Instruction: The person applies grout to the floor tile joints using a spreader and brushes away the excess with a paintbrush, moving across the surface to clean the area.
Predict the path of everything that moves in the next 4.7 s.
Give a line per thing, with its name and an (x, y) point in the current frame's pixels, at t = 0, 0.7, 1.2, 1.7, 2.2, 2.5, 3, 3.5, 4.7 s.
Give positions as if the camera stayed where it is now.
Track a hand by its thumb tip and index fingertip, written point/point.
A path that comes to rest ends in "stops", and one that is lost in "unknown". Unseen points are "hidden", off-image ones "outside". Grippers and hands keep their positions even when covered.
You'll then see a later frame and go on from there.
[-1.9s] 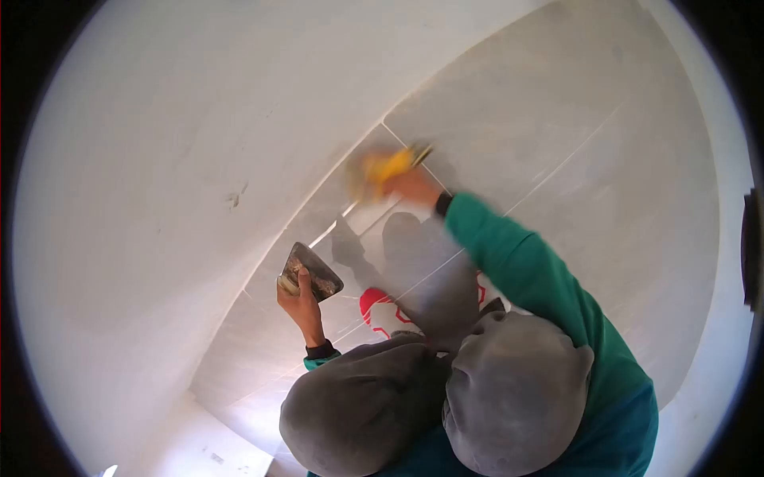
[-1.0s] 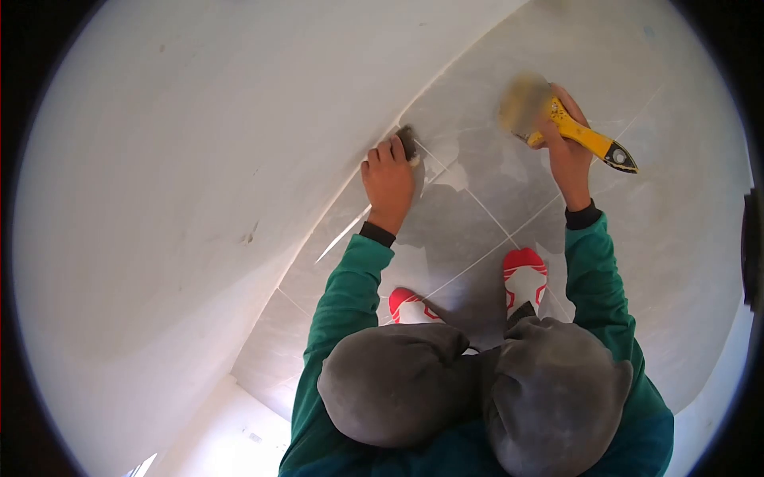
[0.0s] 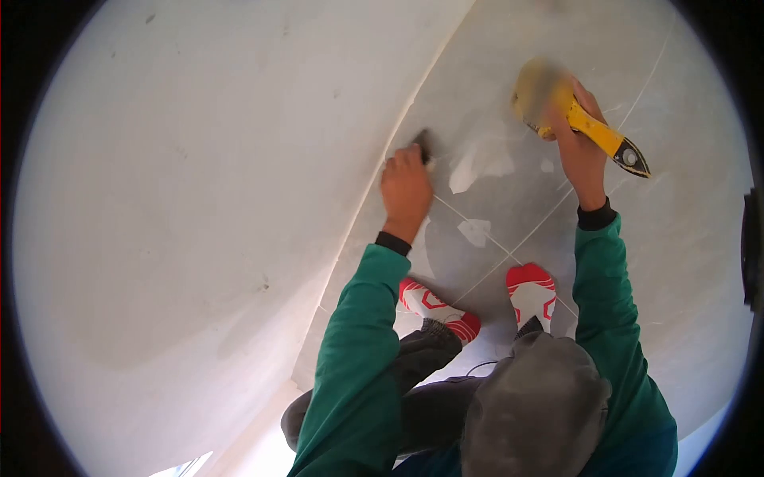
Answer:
yellow-handled paintbrush: (571, 112) (467, 232) (639, 37) (675, 222) (574, 187) (677, 73) hidden hidden (704, 249)
dark rectangular grout spreader: (419, 149) (417, 121) (410, 187) (409, 149) (525, 45) (421, 129) (436, 137) (489, 135) (702, 111)
left hand: (415, 165)/(414, 148) (419, 128)/(414, 124) (412, 171)/(407, 172) (464, 146)/(448, 146) (555, 65)/(535, 59) (431, 111)/(418, 110) (444, 132)/(428, 133) (495, 146)/(472, 140) (692, 116)/(710, 114)
right hand: (554, 106)/(562, 78) (473, 248)/(459, 222) (649, 11)/(645, 8) (679, 231)/(668, 193) (570, 192)/(579, 183) (659, 100)/(663, 98) (691, 99)/(701, 104) unknown

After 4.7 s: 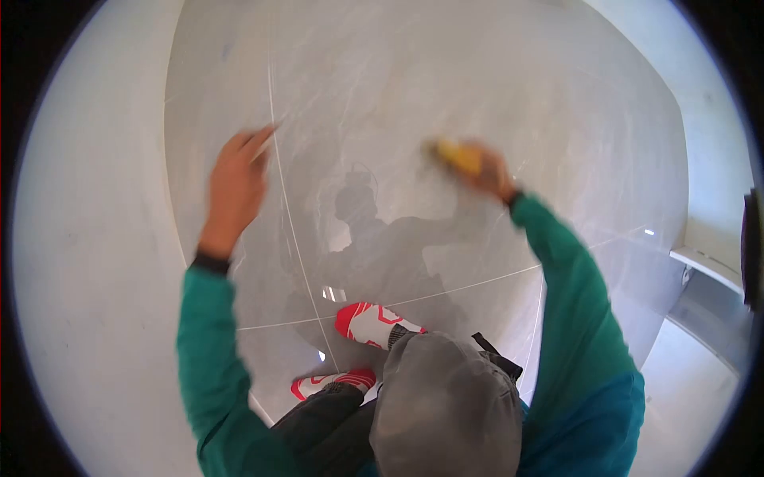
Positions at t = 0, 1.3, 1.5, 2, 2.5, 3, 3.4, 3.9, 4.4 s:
yellow-handled paintbrush: (457, 157) (555, 264) (567, 280) (564, 278) (552, 271) stops
dark rectangular grout spreader: (261, 140) (355, 289) (453, 260) (521, 200) (494, 205) (516, 173) (514, 201) (514, 131) (444, 56)
left hand: (259, 154)/(270, 128) (350, 310)/(365, 283) (455, 281)/(467, 261) (519, 205)/(528, 193) (492, 203)/(503, 195) (505, 180)/(516, 172) (507, 203)/(510, 197) (515, 143)/(515, 136) (437, 75)/(445, 67)
right hand: (460, 167)/(459, 150) (557, 262)/(556, 261) (570, 274)/(568, 287) (565, 274)/(568, 284) (554, 269)/(557, 279) stops

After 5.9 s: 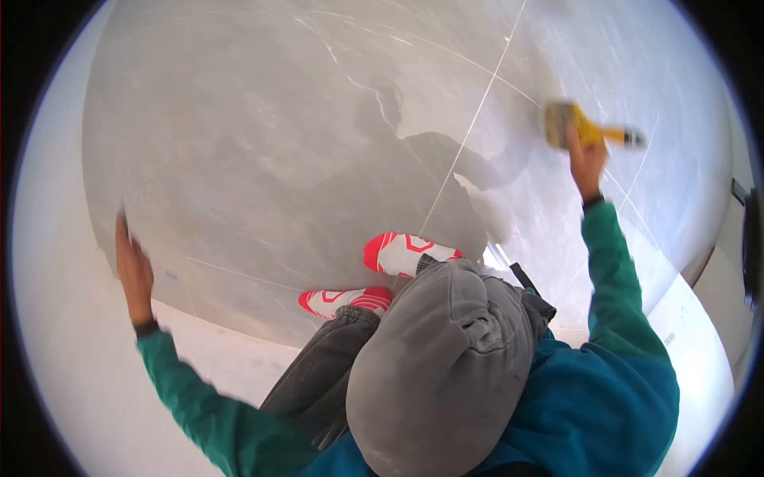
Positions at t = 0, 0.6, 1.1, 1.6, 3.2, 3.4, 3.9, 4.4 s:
yellow-handled paintbrush: (580, 128) (379, 48) outside (324, 9) outside (239, 17) (230, 60) (162, 99)
dark rectangular grout spreader: (125, 230) (181, 324) (183, 354) (182, 351) (183, 288) (227, 293) (262, 285) (273, 280)
left hand: (132, 242)/(122, 217) (183, 333)/(178, 311) (181, 360)/(179, 343) (182, 358)/(178, 338) (178, 290)/(184, 280) (220, 294)/(227, 285) (258, 286)/(266, 273) (272, 277)/(273, 271)
right hand: (570, 134)/(573, 129) (378, 64)/(381, 61) (282, 4)/outside (316, 25)/(307, 6) outside (237, 18)/(231, 22) (200, 60)/(194, 65) (165, 97)/(162, 102)

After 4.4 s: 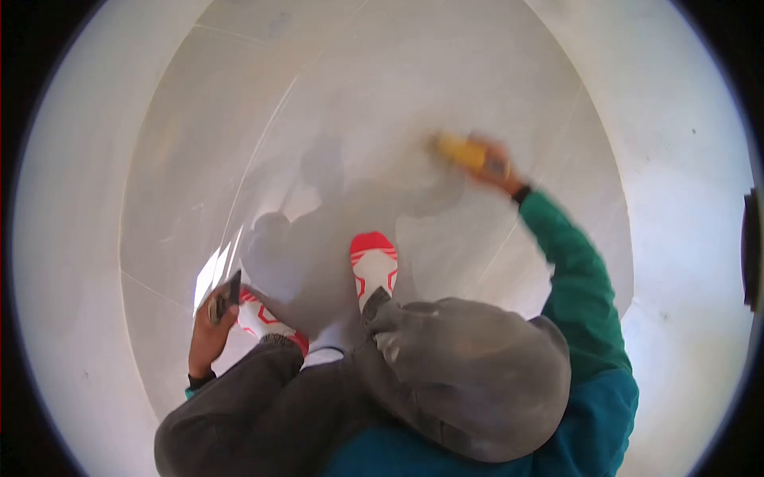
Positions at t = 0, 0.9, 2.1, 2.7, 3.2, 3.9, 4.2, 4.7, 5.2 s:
yellow-handled paintbrush: (466, 154) (457, 57) (195, 22) (179, 54) (226, 84) (264, 133) (165, 219) (184, 72) (143, 384)
dark rectangular grout spreader: (227, 297) (182, 292) (139, 320) (139, 320) (139, 319) (140, 318) (140, 318) (139, 317) (185, 384)
left hand: (236, 306)/(232, 285) (193, 300)/(169, 280) (146, 317)/(129, 319) (142, 314)/(131, 318) (142, 312)/(131, 318) (144, 313)/(131, 317) (144, 314)/(131, 318) (148, 319)/(130, 318) (192, 380)/(177, 386)
right hand: (465, 160)/(463, 151) (456, 71)/(461, 63) (186, 48)/(191, 30) (174, 85)/(172, 68) (221, 113)/(214, 89) (268, 131)/(254, 109) (172, 226)/(154, 210) (170, 95)/(180, 78) (146, 393)/(135, 383)

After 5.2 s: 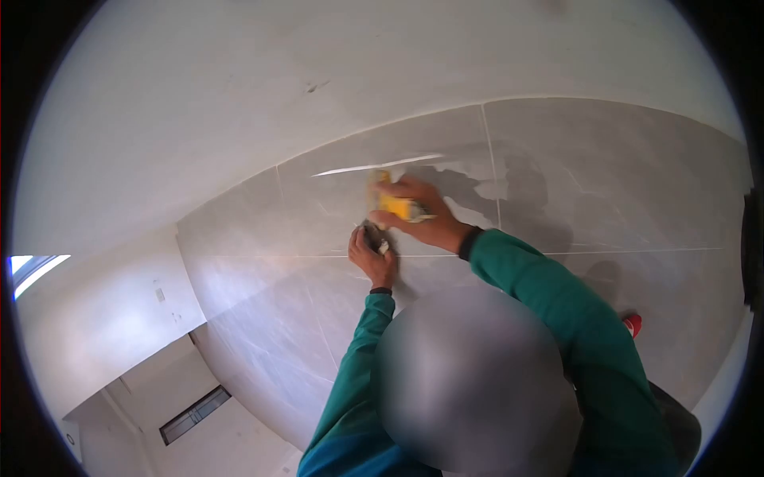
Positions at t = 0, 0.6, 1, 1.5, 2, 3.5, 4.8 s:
yellow-handled paintbrush: (394, 204) (694, 167) (659, 192) (646, 199) (601, 208) (461, 261) hidden
dark rectangular grout spreader: (375, 236) (371, 235) (324, 209) (355, 199) (462, 234) (350, 204) (523, 140)
left hand: (385, 242)/(364, 226) (374, 238)/(353, 223) (326, 200)/(325, 202) (391, 193)/(383, 190) (463, 232)/(448, 227) (334, 193)/(334, 189) (513, 154)/(531, 140)
right hand: (382, 215)/(380, 185) (689, 162)/(696, 156) (658, 187)/(661, 176) (644, 196)/(647, 181) (619, 199)/(612, 181) (459, 272)/(449, 256) unknown

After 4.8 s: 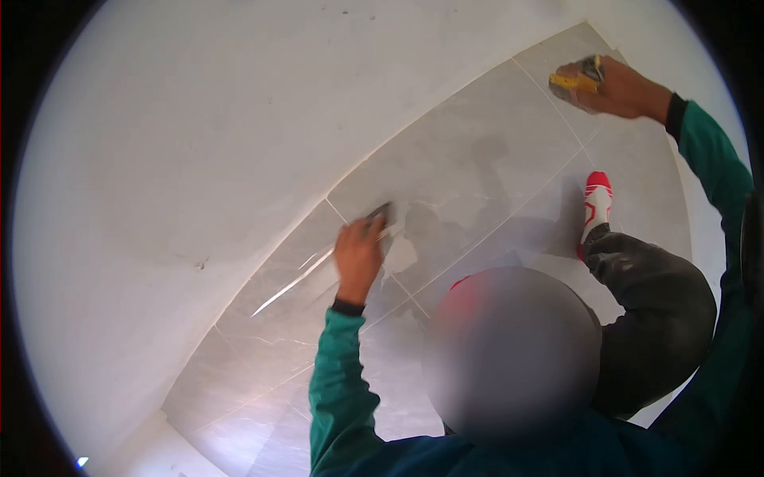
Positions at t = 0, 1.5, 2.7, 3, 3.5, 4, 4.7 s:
yellow-handled paintbrush: (574, 80) (591, 41) (602, 20) (601, 27) (595, 20) (642, 71) (664, 107)
dark rectangular grout spreader: (376, 221) (512, 113) (539, 70) (545, 59) (542, 63) (535, 77) (551, 76)
left hand: (375, 234)/(381, 217) (522, 107)/(502, 119) (545, 66)/(535, 73) (552, 54)/(541, 64) (549, 60)/(540, 70) (542, 74)/(532, 83) (560, 72)/(543, 78)
right hand: (581, 92)/(569, 72) (582, 43)/(578, 36) (596, 14)/(598, 18) (599, 20)/(599, 25) (602, 29)/(600, 24) (644, 75)/(642, 69) (661, 102)/(663, 97)

